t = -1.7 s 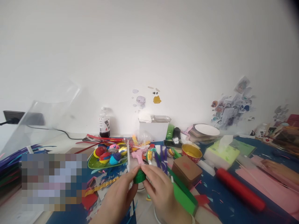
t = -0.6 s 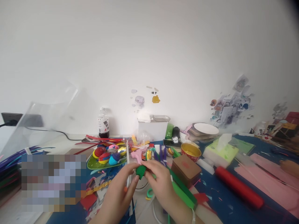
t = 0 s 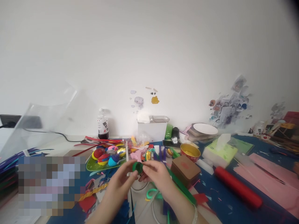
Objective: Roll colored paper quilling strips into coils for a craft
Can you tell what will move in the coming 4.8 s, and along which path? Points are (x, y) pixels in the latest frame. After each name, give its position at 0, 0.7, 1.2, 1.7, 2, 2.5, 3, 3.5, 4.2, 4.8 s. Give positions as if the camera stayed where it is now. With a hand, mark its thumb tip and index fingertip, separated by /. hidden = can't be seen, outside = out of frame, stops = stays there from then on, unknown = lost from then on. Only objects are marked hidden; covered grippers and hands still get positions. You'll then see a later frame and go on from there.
green paper coil: (138, 167) (139, 170) (139, 170) (139, 169) (139, 171) (141, 180) (142, 183) stops
white tape roll: (140, 183) (140, 183) (140, 183) (140, 183) (140, 183) (140, 183) (140, 183) (140, 183) (144, 177) (135, 168)
left hand: (137, 169)/(138, 159) (138, 168)/(139, 160) (139, 171)/(140, 164) (137, 172)/(138, 162) (139, 175)/(140, 167) (119, 156)/(123, 155) (110, 162)/(114, 163) (122, 169)/(123, 173) (136, 185)/(138, 189) (139, 176)/(138, 178)
right hand: (142, 165)/(139, 166) (142, 167)/(140, 165) (142, 169)/(139, 168) (143, 173)/(139, 169) (142, 174)/(138, 172) (143, 178)/(140, 177) (160, 157)/(156, 158) (158, 170)/(161, 165) (153, 166)/(150, 166) (141, 173)/(138, 170)

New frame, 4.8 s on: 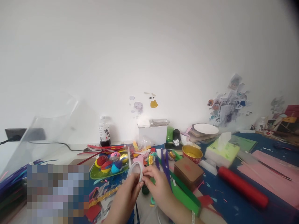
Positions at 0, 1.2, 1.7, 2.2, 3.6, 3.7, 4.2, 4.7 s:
white tape roll: (136, 172) (135, 173) (125, 174) (136, 182) stops
purple paper strip: hidden hidden hidden hidden (147, 181) (135, 185) (141, 176) (142, 182)
left hand: (142, 181)/(141, 183) (139, 179)/(141, 178) (129, 170)/(131, 172) (138, 186)/(140, 190) (134, 168)/(138, 170) (130, 166)/(134, 167) (143, 178)/(142, 184) (143, 183)/(143, 192)
right hand: (144, 178)/(141, 175) (144, 177)/(140, 180) (157, 165)/(154, 164) unknown

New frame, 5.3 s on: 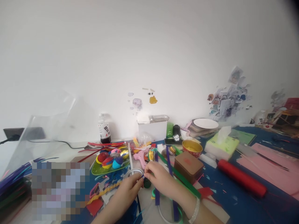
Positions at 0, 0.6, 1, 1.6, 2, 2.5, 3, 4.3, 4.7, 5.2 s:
purple paper strip: (143, 177) (144, 173) (143, 170) (142, 174) (143, 174) (143, 173) (142, 174) (141, 170) (141, 172) (142, 174)
left hand: (143, 178)/(142, 189) (145, 175)/(143, 186) (142, 174)/(141, 185) (140, 176)/(140, 187) (140, 176)/(139, 187) (141, 175)/(140, 186) (141, 175)/(140, 185) (143, 171)/(142, 187) (140, 174)/(140, 183) (139, 177)/(141, 185)
right hand: (146, 174)/(146, 177) (146, 173)/(144, 167) (151, 164)/(147, 165) (146, 172)/(142, 176) (148, 172)/(144, 176) (147, 171)/(143, 175) (146, 172)/(142, 175) (144, 169)/(141, 170) (144, 172)/(140, 172) (147, 175)/(144, 182)

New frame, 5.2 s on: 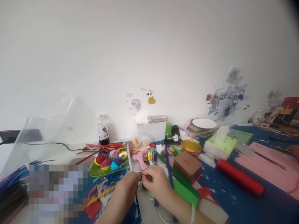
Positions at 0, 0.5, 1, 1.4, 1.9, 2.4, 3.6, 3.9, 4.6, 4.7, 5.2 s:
purple paper strip: (141, 175) (141, 175) (141, 175) (137, 168) (135, 167) (132, 170) (140, 179) (140, 181) (143, 178) stops
purple paper strip: (156, 202) (156, 202) (156, 202) (156, 202) (157, 182) (146, 165) (155, 167) (155, 166) (154, 167) (153, 167) (151, 169)
left hand: (137, 178)/(140, 187) (139, 174)/(139, 184) (141, 174)/(140, 183) (137, 169)/(137, 176) (136, 167)/(136, 175) (134, 166)/(135, 174) (139, 175)/(145, 176) (138, 175)/(145, 175) (142, 179)/(145, 178) (141, 179)/(145, 178) (139, 179)/(139, 186)
right hand: (146, 176)/(143, 183) (148, 172)/(142, 175) (147, 173)/(143, 179) (163, 153)/(163, 159) (161, 179)/(154, 181) (157, 161)/(152, 164) (151, 168)/(155, 167) (152, 168)/(156, 167) (151, 169)/(155, 167) (150, 169)/(155, 168) (149, 169)/(153, 170)

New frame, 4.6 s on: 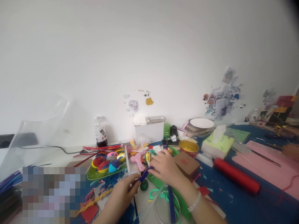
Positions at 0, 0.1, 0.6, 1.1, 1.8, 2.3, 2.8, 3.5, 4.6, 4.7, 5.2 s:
white tape roll: (133, 177) (133, 177) (133, 177) (133, 177) (133, 177) (133, 177) (133, 177) (133, 177) (132, 174) (131, 172) (130, 171)
purple paper strip: (141, 179) (142, 179) (141, 177) (141, 177) (139, 177) (133, 167) (128, 162) (120, 149) hidden hidden hidden
purple paper strip: (150, 169) (149, 169) (148, 171) (146, 171) (147, 168) (156, 155) (161, 156) (147, 151) (142, 176) (142, 175) (142, 173)
left hand: (139, 181)/(143, 180) (139, 180)/(142, 180) (137, 180)/(137, 188) (138, 179)/(137, 188) (136, 178)/(135, 188) (131, 171)/(132, 172) (123, 171)/(126, 169) (126, 170)/(122, 154) (132, 184)/(133, 186) (134, 181)/(134, 185) (137, 179)/(135, 186)
right hand: (149, 170)/(153, 169) (148, 171)/(152, 169) (147, 170)/(150, 171) (145, 170)/(149, 173) (148, 167)/(151, 168) (160, 155)/(158, 156) (166, 149)/(164, 150) (154, 163)/(155, 166) (144, 178)/(138, 177) (141, 176)/(136, 175) (142, 176)/(137, 172)

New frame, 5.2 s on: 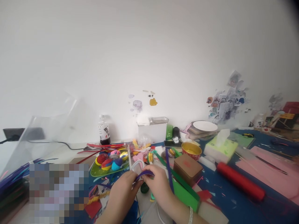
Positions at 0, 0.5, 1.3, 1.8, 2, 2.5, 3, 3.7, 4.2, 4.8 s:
white tape roll: (137, 169) (136, 168) (140, 176) (138, 168) (137, 167) (136, 167) (134, 168) (141, 178) (141, 182) (141, 182)
purple paper strip: (145, 172) (145, 172) (139, 174) (141, 174) (135, 173) (140, 172) (131, 172) (139, 185) (143, 176) (141, 171)
left hand: (140, 178)/(138, 184) (141, 178)/(139, 184) (140, 175)/(142, 182) (134, 178)/(138, 180) (136, 177)/(138, 182) (137, 178)/(139, 182) (135, 172)/(138, 176) (138, 189)/(146, 182) (141, 177)/(143, 183) (139, 173)/(141, 177)
right hand: (145, 175)/(140, 171) (148, 175)/(141, 172) (146, 173)/(143, 172) (146, 174)/(141, 176) (146, 173)/(141, 175) (147, 170)/(141, 167) (149, 168)/(146, 173) (150, 164)/(150, 159) (155, 159)/(154, 159) (143, 172)/(145, 172)

